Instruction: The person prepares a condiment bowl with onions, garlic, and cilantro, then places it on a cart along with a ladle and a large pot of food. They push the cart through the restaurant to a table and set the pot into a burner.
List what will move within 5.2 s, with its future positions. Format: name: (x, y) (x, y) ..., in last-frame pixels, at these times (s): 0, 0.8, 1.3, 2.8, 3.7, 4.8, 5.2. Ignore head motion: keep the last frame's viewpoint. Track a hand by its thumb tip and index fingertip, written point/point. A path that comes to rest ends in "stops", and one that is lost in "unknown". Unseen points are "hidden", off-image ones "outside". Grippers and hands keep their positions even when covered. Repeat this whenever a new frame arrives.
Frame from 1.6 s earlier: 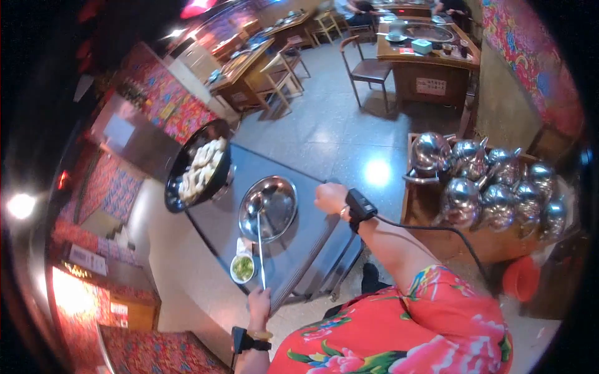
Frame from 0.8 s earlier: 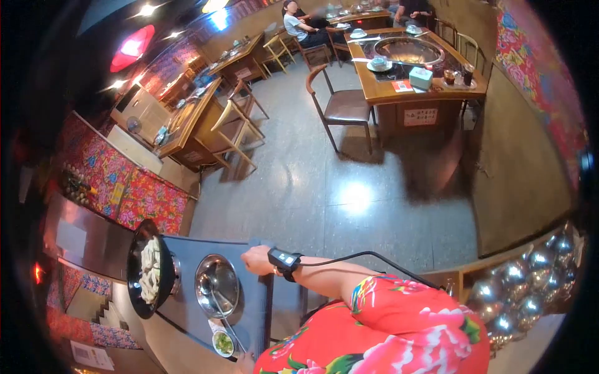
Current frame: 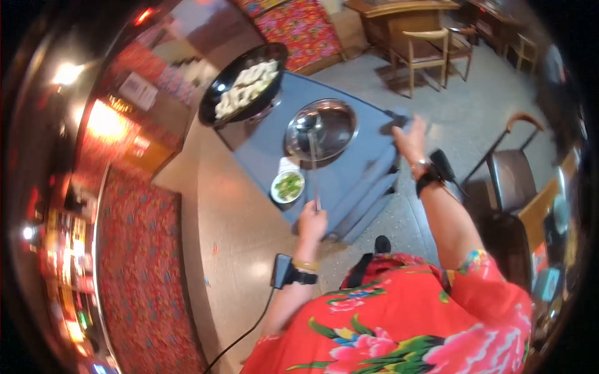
blue-gray service cart: (314, 154) (301, 170) (317, 146) stops
shallow steel basin: (321, 131) (321, 131) (321, 131) (350, 74) (549, 205) (543, 329) (541, 329)
long metal ladle: (314, 157) (314, 157) (314, 157) (348, 83) (543, 239) (530, 312) (527, 305)
small white bowl of herbs: (287, 187) (287, 187) (294, 186) (263, 154) (545, 220) (550, 310) (549, 310)
white paper slip: (288, 166) (288, 166) (288, 166) (237, 128) (570, 189) hidden hidden
left hand: (314, 211)/(310, 203) (264, 193)/(262, 192) (278, 193)/(278, 191) (251, 160)/(262, 144) (533, 189)/(535, 191) (501, 152)/(501, 142) (514, 203)/(513, 182)
right hand: (390, 129)/(408, 122) (391, 125)/(404, 117) (332, 139)/(342, 134) (370, 118)/(361, 123) (531, 259)/(526, 259) (534, 317)/(535, 314) (538, 312)/(539, 305)

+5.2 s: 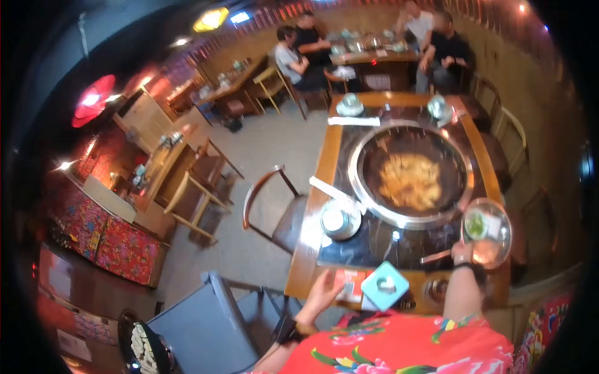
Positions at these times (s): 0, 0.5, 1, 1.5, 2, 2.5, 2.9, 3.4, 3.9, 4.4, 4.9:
blue-gray service cart: (206, 332) (206, 332) (206, 332) (209, 345) (194, 342) (194, 340) (197, 333) (142, 314) stops
large black pot of food: (143, 348) (143, 348) (143, 348) (143, 348) (143, 348) (143, 348) (143, 348) (143, 348) (146, 352) (137, 349) (132, 341)
turquoise tissue box: (385, 285) (389, 284) (340, 276) (324, 270) (326, 276) stops
left hand: (341, 284)/(331, 269) (383, 304)/(378, 268) (246, 305)/(230, 289) (247, 365)/(251, 364) (207, 367)/(202, 371) outside outside outside outside (96, 364)/(98, 366) (91, 335)/(92, 335)
right hand: (469, 238)/(463, 237) (422, 271)/(433, 253) (345, 298)/(347, 266) (311, 286)/(301, 260) (241, 329)/(239, 309) (231, 292)/(230, 277) (220, 269)/(220, 258) (122, 303)/(126, 296) (120, 303)/(124, 304) (121, 303)/(124, 304) (108, 352)/(114, 352)

